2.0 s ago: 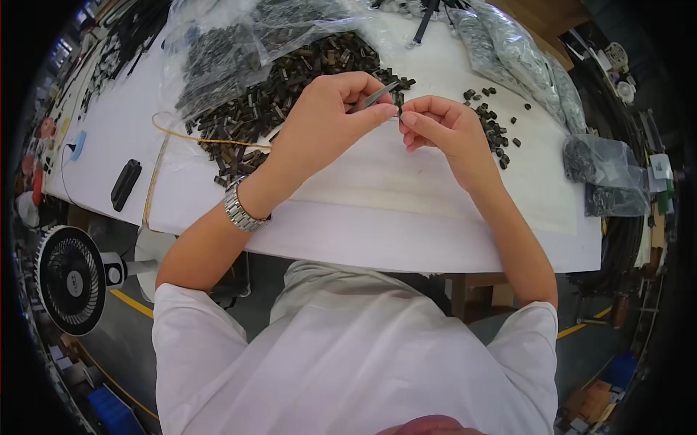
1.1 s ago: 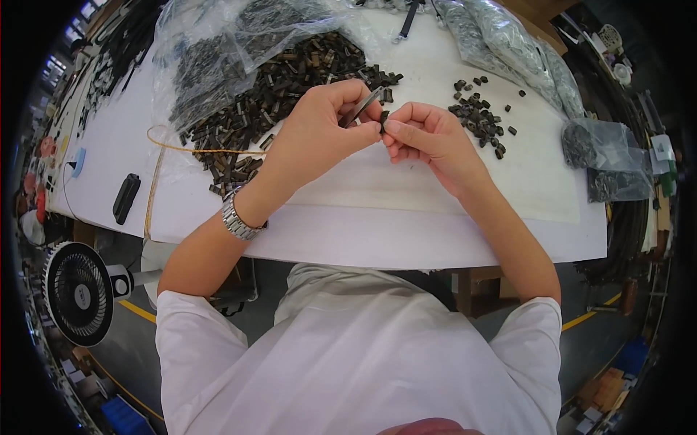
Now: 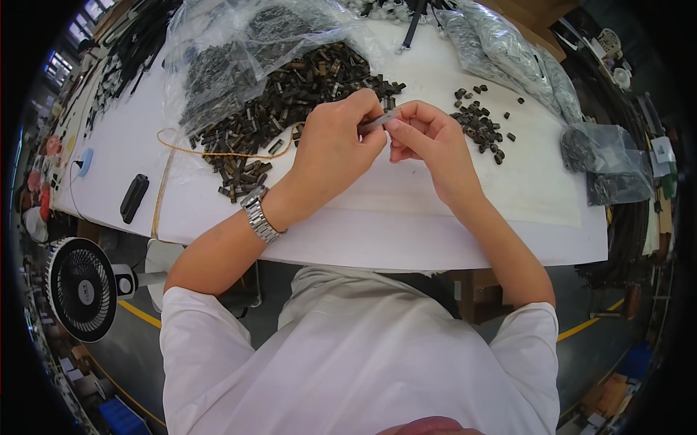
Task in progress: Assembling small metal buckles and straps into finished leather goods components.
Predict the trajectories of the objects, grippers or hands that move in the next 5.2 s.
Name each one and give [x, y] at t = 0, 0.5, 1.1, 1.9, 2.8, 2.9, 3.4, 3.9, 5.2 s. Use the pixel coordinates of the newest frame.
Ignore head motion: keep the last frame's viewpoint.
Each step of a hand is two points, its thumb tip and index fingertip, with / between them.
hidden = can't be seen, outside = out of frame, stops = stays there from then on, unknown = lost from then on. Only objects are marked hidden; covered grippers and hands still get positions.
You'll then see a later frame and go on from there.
metal tweezers: [372, 124] [384, 142] [361, 112] [362, 127] [341, 105] [340, 107] [355, 105] [372, 129] [370, 99]
small dark leather loop: [387, 125] [388, 118] [392, 133] [386, 149] [392, 115] [395, 120] [389, 109] [388, 114] [407, 106]
left hand: [379, 125]/[370, 124] [379, 132]/[377, 126] [383, 127]/[382, 124] [382, 158]/[378, 148] [382, 109]/[386, 110] [384, 114]/[393, 113] [377, 116]/[378, 107] stops
right hand: [391, 124]/[392, 128] [396, 115]/[385, 118] [404, 130]/[394, 130] [396, 153]/[400, 150] [399, 117]/[402, 111] [402, 123]/[403, 116] [400, 117]/[395, 101] [393, 124]/[390, 108] [412, 115]/[409, 109]

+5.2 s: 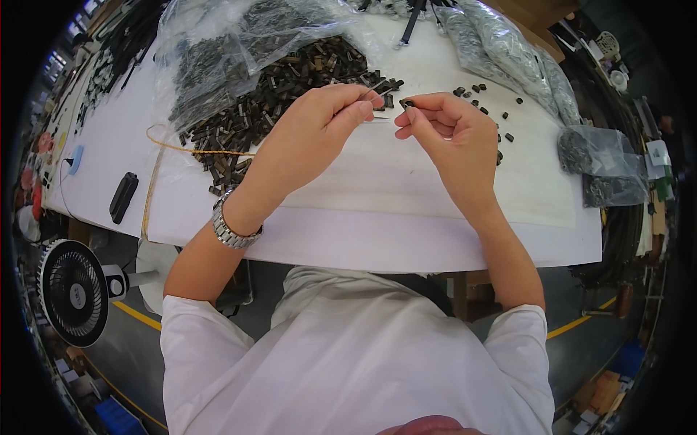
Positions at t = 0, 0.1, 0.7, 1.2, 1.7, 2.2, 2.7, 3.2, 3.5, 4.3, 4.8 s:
metal tweezers: [368, 96] [365, 110] [377, 123] [378, 127] [385, 120] [385, 119] [380, 123] [363, 141] [377, 150] [371, 136] [371, 145]
small dark leather loop: [406, 103] [410, 103] [411, 108] [396, 118] [397, 111] [394, 115] [393, 117] [401, 143] [406, 149] [397, 129] [396, 139]
left hand: [374, 111]/[376, 109] [377, 114]/[380, 116] [387, 128]/[388, 128] [383, 127]/[381, 131] [381, 128]/[384, 118] [376, 124]/[382, 111] [371, 126]/[375, 117] [376, 144]/[370, 153] [382, 155]/[382, 166] [383, 134]/[376, 157] [381, 144]/[375, 165]
right hand: [411, 114]/[408, 107] [416, 113]/[413, 106] [415, 119]/[420, 109] [404, 127]/[408, 117] [398, 123]/[403, 101] [400, 127]/[398, 105] [399, 128]/[395, 106] [406, 140]/[397, 133] [416, 146]/[395, 141] [408, 132]/[394, 118] [407, 138]/[389, 133]

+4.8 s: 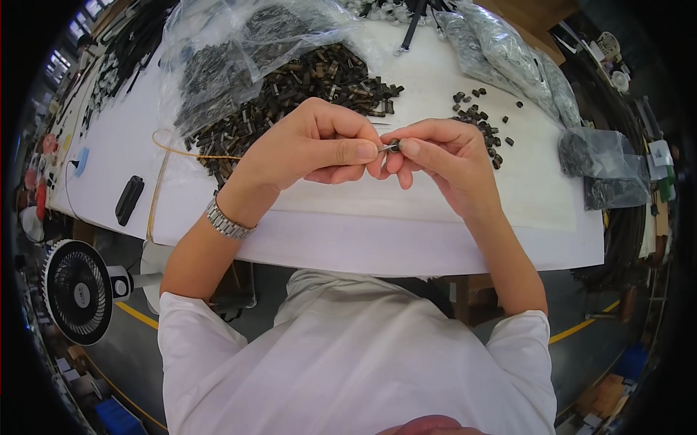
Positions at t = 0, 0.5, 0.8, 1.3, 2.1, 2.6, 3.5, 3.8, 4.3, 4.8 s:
metal tweezers: [370, 151] [374, 135] [359, 133] [368, 156] [355, 121] [363, 136] [358, 137] [369, 156] [334, 121] [343, 135]
small dark leather loop: [394, 145] [398, 130] [397, 130] [399, 137] [391, 137] [395, 135] [391, 137] stops
left hand: [379, 150]/[374, 171] [386, 131]/[385, 155] [378, 135]/[376, 146] [383, 137]/[383, 170] [379, 135]/[376, 128] [378, 143]/[378, 134] [373, 142]/[376, 135] [374, 146]/[380, 131] [374, 140]/[374, 138] [379, 136]/[373, 137]
right hand: [405, 144]/[387, 139] [413, 129]/[396, 124] [413, 131]/[399, 126] [417, 135]/[402, 132] [404, 137]/[394, 132] [406, 134]/[393, 126] [401, 146]/[397, 128] [401, 149]/[397, 133] [400, 143]/[388, 132] [400, 143]/[389, 128]

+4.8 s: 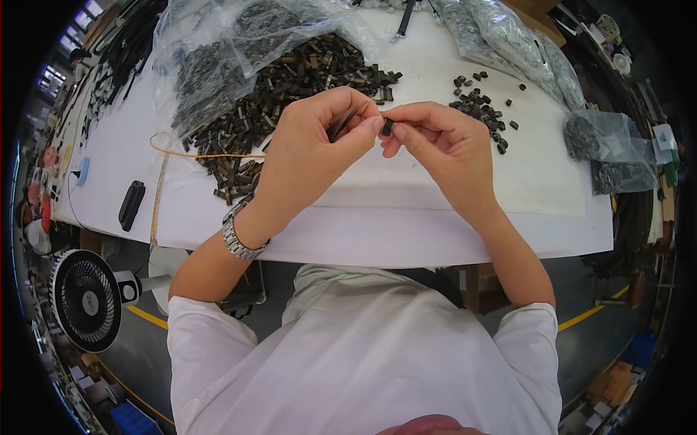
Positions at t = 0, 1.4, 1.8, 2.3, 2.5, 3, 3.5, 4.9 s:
metal tweezers: [340, 125] [364, 129] [371, 131] [369, 136] [362, 131] [357, 126] [369, 141] [365, 141]
small dark leather loop: [387, 126] [402, 118] [398, 124] [391, 129] [387, 122] [386, 121] [397, 134] [400, 138]
left hand: [377, 124]/[372, 125] [368, 133]/[379, 134] [371, 139]/[379, 142] [375, 140]/[381, 149] [373, 132]/[378, 146] [370, 123]/[371, 137] [383, 146]/[385, 160] [383, 144]/[383, 147]
right hand: [400, 130]/[388, 116] [423, 113]/[406, 111] [419, 117]/[401, 115] [408, 126]/[391, 124] [394, 131]/[388, 122] [399, 141]/[399, 135] [400, 149]/[391, 126] [404, 147]/[397, 136]

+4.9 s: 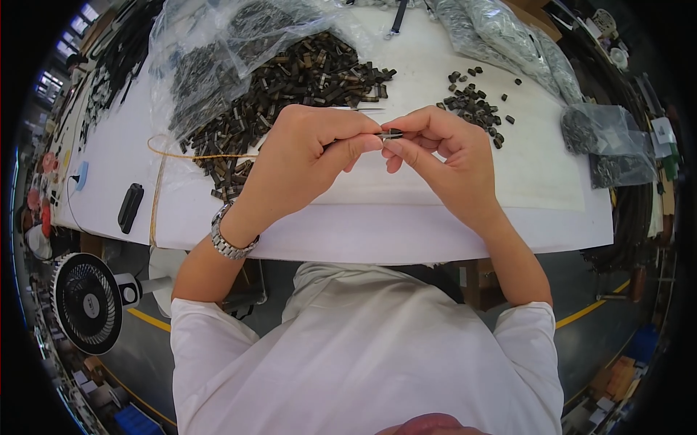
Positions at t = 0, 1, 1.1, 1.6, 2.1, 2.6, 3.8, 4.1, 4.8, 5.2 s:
metal tweezers: [359, 137] [337, 94] [336, 92] [338, 86] [363, 68] [364, 88] [365, 94] [374, 103] [366, 103] [361, 91]
small dark leather loop: hidden hidden hidden [385, 80] [388, 77] [384, 98] [376, 95] [380, 92] hidden hidden
left hand: [376, 140]/[377, 143] [347, 83]/[357, 103] [346, 82]/[355, 100] [356, 85]/[356, 98] [381, 78]/[381, 75] [379, 101]/[374, 97] [370, 95]/[360, 93] [372, 98]/[364, 97] [375, 106]/[371, 105] [382, 105]/[373, 108]
right hand: [398, 143]/[390, 131] [465, 100]/[467, 86] [456, 95]/[458, 81] [391, 86]/[395, 81] [401, 72]/[391, 76] [395, 91]/[390, 98] [386, 94]/[378, 95] [382, 97]/[378, 98] [387, 112]/[378, 111] [398, 99]/[382, 106]

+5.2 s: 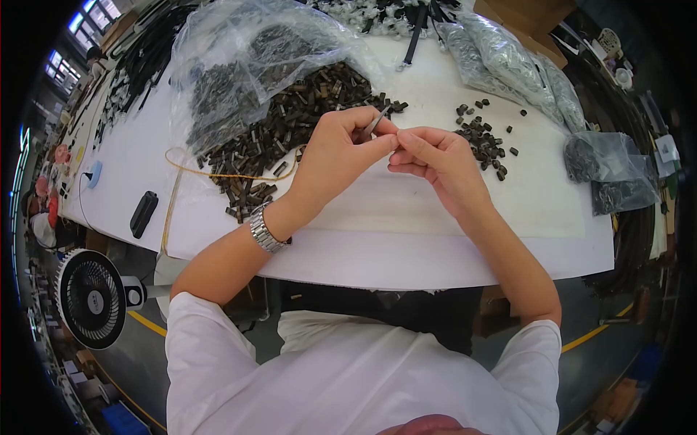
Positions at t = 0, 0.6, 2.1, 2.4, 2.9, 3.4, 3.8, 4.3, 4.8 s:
metal tweezers: [372, 124] [369, 120] [371, 127] [373, 133] [376, 138] [397, 140] [357, 116] [355, 122] [381, 147]
small dark leather loop: hidden [396, 138] [408, 144] [413, 148] [413, 166] [409, 148] [405, 135] [402, 138] [393, 135]
left hand: [391, 138]/[384, 140] [391, 140]/[388, 134] [403, 147]/[400, 139] [408, 159]/[405, 154] [411, 169]/[404, 163] [397, 153]/[386, 149] [393, 129]/[398, 128] [398, 143]/[397, 138] [389, 139]/[383, 136]
right hand: [407, 133]/[392, 138] [407, 135]/[396, 139] [418, 145]/[415, 145] [424, 148]/[423, 150] [421, 164]/[424, 162] [406, 150]/[410, 150] [410, 135]/[411, 127] [414, 139]/[405, 128] [401, 143]/[399, 130]

